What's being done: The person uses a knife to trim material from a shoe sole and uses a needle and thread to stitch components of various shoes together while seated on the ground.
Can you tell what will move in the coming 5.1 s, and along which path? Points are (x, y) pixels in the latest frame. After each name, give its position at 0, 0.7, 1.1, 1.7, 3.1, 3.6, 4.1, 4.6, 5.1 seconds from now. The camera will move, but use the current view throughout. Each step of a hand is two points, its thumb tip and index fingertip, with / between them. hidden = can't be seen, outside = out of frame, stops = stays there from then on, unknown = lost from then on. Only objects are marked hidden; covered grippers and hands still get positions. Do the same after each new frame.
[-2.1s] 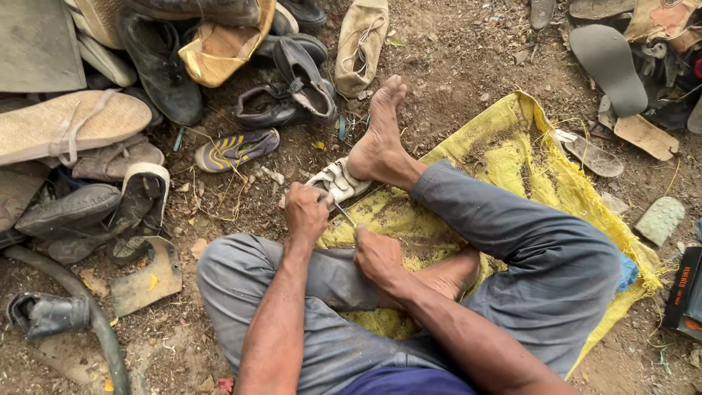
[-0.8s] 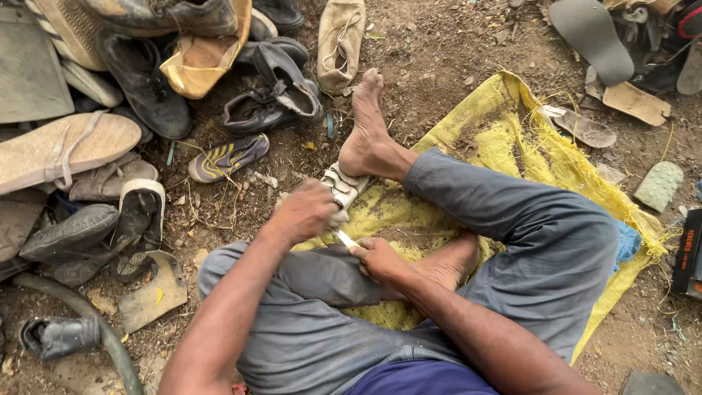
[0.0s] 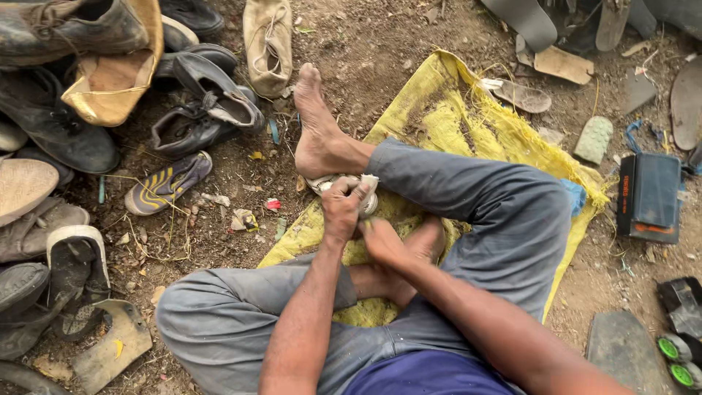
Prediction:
yellow-handled knife: (362, 224) (357, 228) (354, 211) (330, 216) (330, 236) (341, 215) (326, 216) (332, 245) (341, 265)
white shoe upper: (360, 193) (356, 201) (335, 184) (320, 183) (284, 194) (283, 197) (283, 205) (279, 213) (281, 214)
white-rimmed shoe sole: (338, 189) (344, 195) (327, 197) (306, 218) (304, 224) (307, 222) (307, 216) (307, 218) (311, 222)
left hand: (367, 187)/(364, 191) (347, 225)/(348, 208) (333, 204)/(330, 206) (314, 191)/(314, 190) (276, 186)/(282, 184) (307, 200)/(290, 205) (302, 207)/(294, 207) (282, 207)/(280, 201) (285, 207)/(286, 203)
right hand: (364, 230)/(367, 240) (356, 230)/(356, 238) (351, 216)/(362, 220) (331, 224)/(340, 238) (327, 243)/(333, 248) (348, 224)/(343, 223) (326, 223)/(321, 216) (337, 251)/(328, 240) (343, 270)/(339, 261)

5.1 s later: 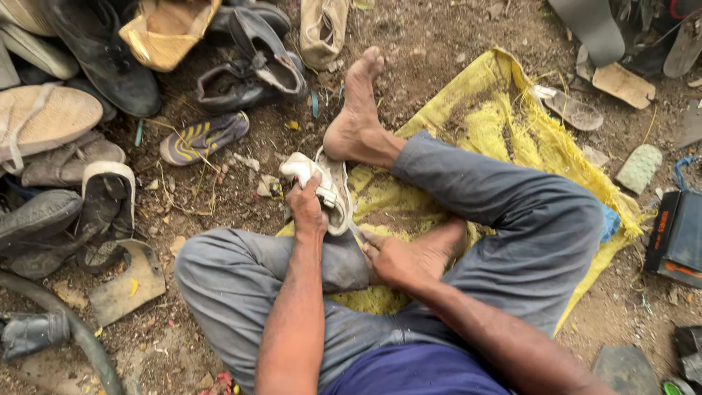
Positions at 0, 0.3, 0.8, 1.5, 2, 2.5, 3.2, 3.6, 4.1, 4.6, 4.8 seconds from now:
yellow-handled knife: (361, 240) (359, 246) (360, 239) (340, 236) (352, 216) (312, 135) (302, 169) (330, 183) (360, 214) (348, 163) (351, 168)
white shoe upper: (310, 180) (309, 176) (312, 179) (274, 191) (283, 166) (282, 170) (257, 174) (284, 203) (297, 235) (294, 225) (294, 225)
white-rimmed shoe sole: (338, 193) (338, 187) (349, 187) (311, 140) stops
left hand: (315, 173)/(317, 170) (314, 171)/(314, 165) (311, 173)/(315, 163) (320, 180)/(306, 165) (298, 139)/(292, 131) (298, 136)/(292, 141) (259, 146)/(256, 154) (285, 190)/(280, 191) (290, 236)/(281, 230) (312, 181)/(312, 175) (307, 173)/(309, 183)
right hand: (363, 246)/(359, 236) (364, 252)/(360, 241) (362, 250)/(361, 240) (367, 272)/(346, 234) (370, 238)/(360, 203) (312, 137)/(319, 140) (319, 181)/(319, 175) (344, 196)/(345, 191) (370, 213)/(369, 206) (352, 179)/(356, 168) (357, 183)/(361, 174)

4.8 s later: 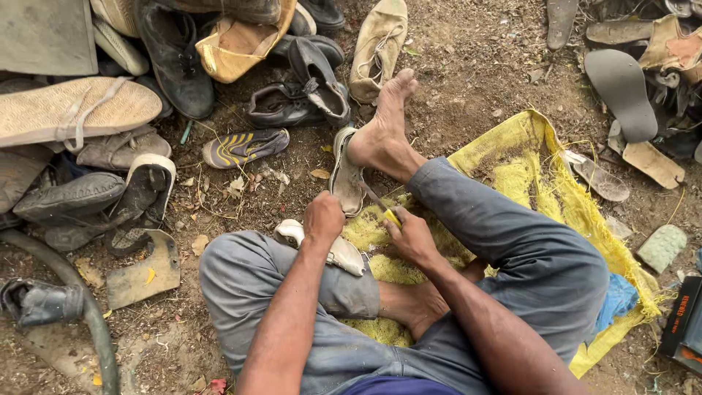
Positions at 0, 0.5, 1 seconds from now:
yellow-handled knife: (382, 206) (364, 211) (335, 246)
left hand: (338, 204)/(339, 213) (354, 217)/(344, 214) (259, 219)/(253, 216)
right hand: (385, 221)/(389, 214) (368, 236)/(373, 210) (346, 265)/(352, 246)

